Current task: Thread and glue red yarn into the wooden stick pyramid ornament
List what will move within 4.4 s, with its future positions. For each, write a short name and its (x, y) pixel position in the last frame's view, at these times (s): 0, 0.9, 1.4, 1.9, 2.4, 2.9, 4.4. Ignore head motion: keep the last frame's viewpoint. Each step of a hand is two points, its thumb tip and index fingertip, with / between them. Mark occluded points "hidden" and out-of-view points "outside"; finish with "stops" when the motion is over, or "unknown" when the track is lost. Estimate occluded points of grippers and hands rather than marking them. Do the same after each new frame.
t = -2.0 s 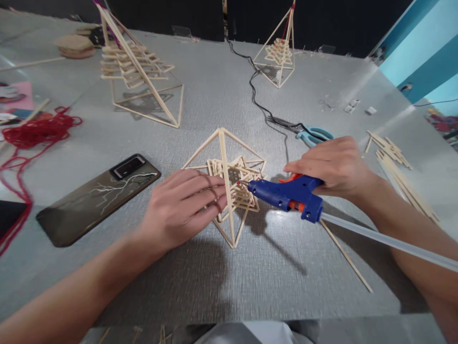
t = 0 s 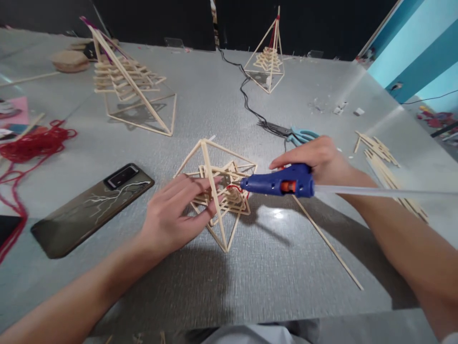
blue hot glue gun: (283, 182) (271, 191) (273, 188) (273, 185) (270, 190) (278, 192) (274, 194)
right hand: (279, 179)/(277, 175) (272, 187)/(271, 187) (275, 184)/(275, 186) (273, 183)/(274, 185) (271, 186)/(272, 188) (276, 185)/(277, 187) (276, 183)/(274, 183)

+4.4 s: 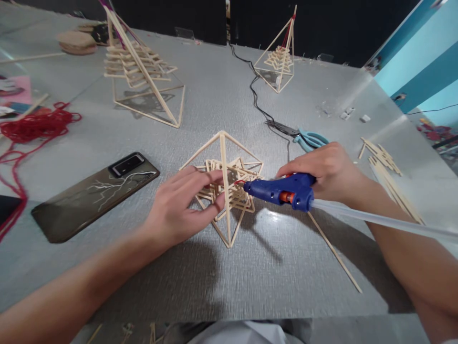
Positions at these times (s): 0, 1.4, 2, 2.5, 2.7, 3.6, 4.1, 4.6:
blue hot glue gun: (284, 192) (339, 158) (304, 172) (326, 170) stops
short red yarn strand: (239, 183) (247, 185) (247, 183) (248, 190) (243, 189) stops
left hand: (223, 192)/(228, 177) (222, 191)/(227, 178) (220, 193)/(230, 183) (223, 199)/(231, 187) (222, 198)/(231, 183) (221, 196)/(228, 178) (221, 198)/(227, 187) (222, 198)/(228, 188)
right hand: (284, 182)/(280, 182) (320, 160)/(308, 151) (323, 167)/(306, 160) (260, 197)/(252, 196) (248, 195)/(244, 193) (245, 190)/(239, 190) (243, 189)/(238, 191) (247, 192)/(239, 192)

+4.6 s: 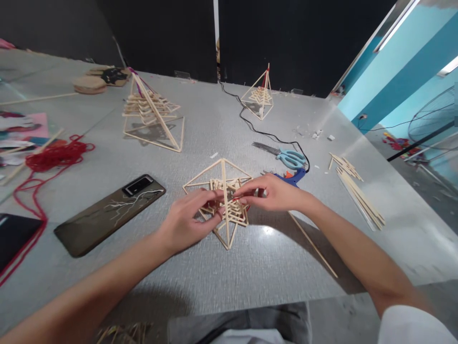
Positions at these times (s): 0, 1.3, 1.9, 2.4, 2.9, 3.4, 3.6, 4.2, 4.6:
short red yarn strand: (237, 199) (237, 200) (243, 201) (244, 201) (246, 196) (243, 196) (242, 196) (240, 192) (236, 194)
right hand: (240, 201)/(234, 202) (240, 200)/(233, 203) (262, 194)/(258, 203) (245, 195)/(239, 197) (234, 203)/(230, 197) (237, 204)/(231, 200) (236, 204)/(232, 200) (233, 199)/(234, 196) (237, 196)/(234, 195)

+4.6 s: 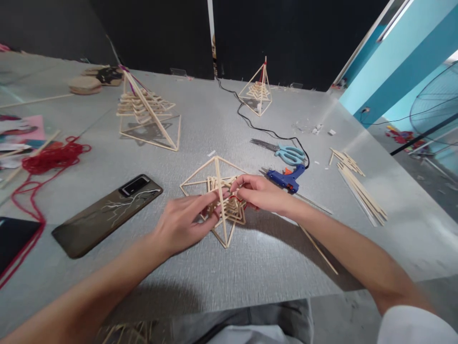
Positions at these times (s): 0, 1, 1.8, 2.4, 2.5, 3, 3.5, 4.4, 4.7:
left hand: (217, 207)/(226, 194) (213, 201)/(211, 185) (218, 208)/(229, 192) (218, 208)/(230, 190) (218, 208)/(229, 189) (218, 207)/(230, 192) (220, 206)/(224, 195) (219, 206)/(229, 190) (220, 206)/(222, 185)

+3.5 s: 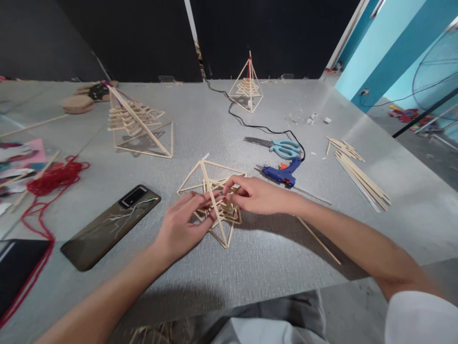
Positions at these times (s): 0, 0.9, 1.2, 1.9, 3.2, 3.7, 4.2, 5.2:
short red yarn strand: (225, 197) (226, 195) (225, 197) (229, 194) (234, 193) (239, 200) (235, 206) (233, 203)
left hand: (216, 208)/(219, 197) (215, 208)/(222, 191) (217, 208)/(216, 187) (228, 199)/(215, 183) (218, 198)/(217, 192) (214, 218)/(221, 205) (216, 216)/(219, 200) (210, 209)/(209, 182)
right hand: (228, 200)/(225, 198) (225, 191)/(228, 196) (225, 191)/(228, 196) (233, 193)/(225, 196) (235, 185)/(227, 191) (267, 173)/(263, 177) (250, 208)/(252, 199) (242, 201)/(243, 207)

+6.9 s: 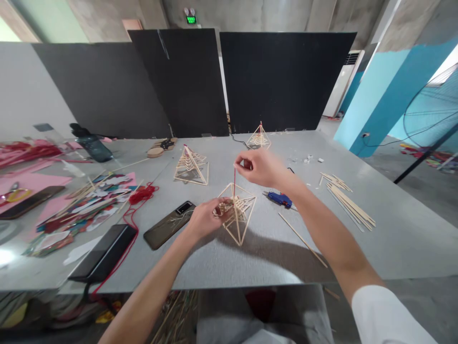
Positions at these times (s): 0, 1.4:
short red yarn strand: (235, 183) (246, 186)
right hand: (238, 166)/(237, 169) (253, 172)/(253, 176)

